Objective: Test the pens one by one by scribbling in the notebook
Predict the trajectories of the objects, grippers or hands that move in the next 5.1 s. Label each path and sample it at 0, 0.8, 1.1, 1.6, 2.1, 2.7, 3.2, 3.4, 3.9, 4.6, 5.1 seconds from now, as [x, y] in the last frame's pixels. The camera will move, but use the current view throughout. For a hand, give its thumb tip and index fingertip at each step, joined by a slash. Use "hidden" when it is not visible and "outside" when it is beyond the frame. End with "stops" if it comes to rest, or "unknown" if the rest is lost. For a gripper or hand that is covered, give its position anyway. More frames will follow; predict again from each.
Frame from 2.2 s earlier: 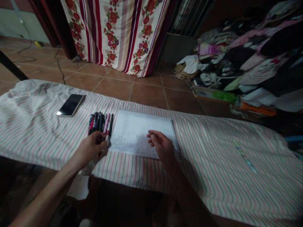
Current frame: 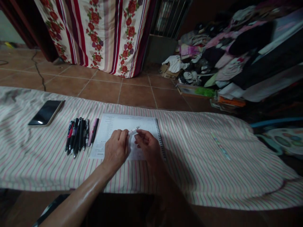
white pen with red label: [130, 133] [130, 130] [125, 133] [118, 132] [119, 133] [120, 133] [119, 134] [121, 134] [126, 133] [135, 134] [134, 133]
left hand: [128, 136]/[129, 135] [136, 140]/[137, 138] [131, 132]/[129, 130] [128, 131]/[126, 131] [130, 130]/[128, 132] [130, 131]/[128, 132] [130, 132]/[127, 130] [132, 133]/[130, 130] [130, 133]/[130, 128] [131, 141]/[134, 134] [129, 139]/[132, 130]
right hand: [136, 134]/[137, 132] [146, 130]/[143, 132] [137, 131]/[134, 134] [135, 131]/[134, 132] [137, 131]/[137, 132] [137, 131]/[137, 132] [139, 130]/[136, 129] [138, 130]/[137, 129] [143, 129]/[143, 127] [140, 131]/[138, 128] [143, 129]/[140, 137]

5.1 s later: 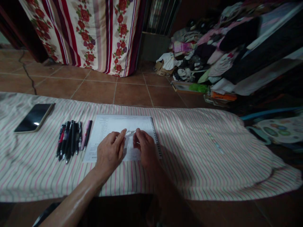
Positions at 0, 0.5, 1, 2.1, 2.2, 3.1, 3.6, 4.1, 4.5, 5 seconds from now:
white pen with red label: [128, 134] [129, 137] stops
left hand: [123, 140]/[125, 130] [125, 143]/[128, 136] [125, 143]/[128, 141] [124, 142]/[125, 142] [124, 142]/[125, 142] [125, 143]/[126, 141] [125, 142]/[125, 142] [125, 142]/[126, 142] stops
right hand: [136, 129]/[134, 137] [133, 132]/[137, 146] [134, 134]/[138, 146] [134, 134]/[132, 133] [135, 133]/[134, 136] [132, 135]/[132, 139] [132, 134]/[132, 135] [133, 136]/[132, 131] [132, 134]/[133, 136] [135, 134]/[134, 133]

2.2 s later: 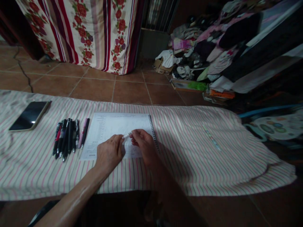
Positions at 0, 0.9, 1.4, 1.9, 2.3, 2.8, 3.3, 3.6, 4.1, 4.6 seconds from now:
right hand: [132, 131]/[131, 133] [130, 132]/[130, 137] [130, 131]/[130, 132] [131, 133]/[130, 129] [130, 132]/[131, 134] [132, 132]/[132, 130] [135, 130]/[135, 128] [137, 129]/[138, 128] [139, 132]/[138, 129] [146, 134]/[145, 132]

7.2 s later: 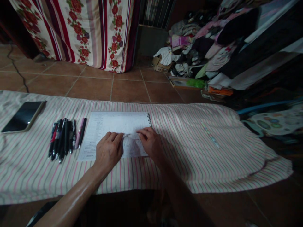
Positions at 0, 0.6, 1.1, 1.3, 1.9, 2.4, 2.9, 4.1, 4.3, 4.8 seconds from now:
right hand: [140, 134]/[136, 132] [138, 135]/[135, 134] [132, 136]/[129, 134] [133, 136]/[129, 135] [135, 134]/[131, 135] [134, 135]/[132, 135] [133, 135]/[131, 134] [130, 138]/[129, 138] [131, 137]/[129, 134] [130, 137]/[127, 138]

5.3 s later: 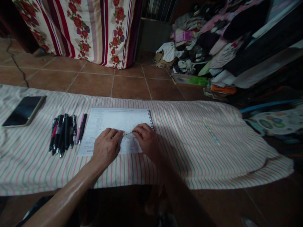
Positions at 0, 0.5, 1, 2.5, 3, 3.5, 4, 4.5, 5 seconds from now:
white pen with red label: [124, 133] [113, 133] [93, 135] [97, 135] stops
thin white ink refill: [130, 133] [131, 132] [132, 128] [121, 125] [123, 126] [122, 127] [137, 123] [135, 125] [135, 126]
left hand: [118, 139]/[123, 133] [109, 139]/[114, 132] [104, 138]/[108, 133] [117, 134]/[118, 132] [120, 126]/[119, 128] [123, 129]/[124, 132] [121, 136]/[123, 133] [121, 137]/[122, 135] [121, 137]/[122, 136]
right hand: [134, 132]/[131, 133] [144, 129]/[141, 131] [144, 128]/[141, 129] [133, 127]/[130, 128] [130, 128]/[128, 129] [124, 130]/[123, 126] [133, 126]/[131, 126] [132, 128]/[129, 128] [131, 129]/[129, 129]

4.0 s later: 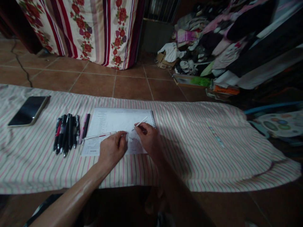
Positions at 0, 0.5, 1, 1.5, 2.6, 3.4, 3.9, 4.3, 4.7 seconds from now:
thin white ink refill: [140, 124] [138, 126] [138, 127] [137, 127] [148, 118] [137, 126] [134, 128] stops
left hand: [124, 136]/[125, 134] [124, 137]/[125, 136] [124, 138]/[125, 136] [124, 137]/[124, 137] [124, 137]/[125, 137] [123, 138]/[125, 136] [124, 138]/[125, 137] [121, 140]/[123, 138] [112, 145]/[115, 142]
right hand: [136, 127]/[134, 126] [135, 129]/[132, 128] [134, 130]/[132, 130] [134, 130]/[131, 130] [144, 126]/[144, 121] [141, 133]/[141, 132] [138, 135]/[138, 134] stops

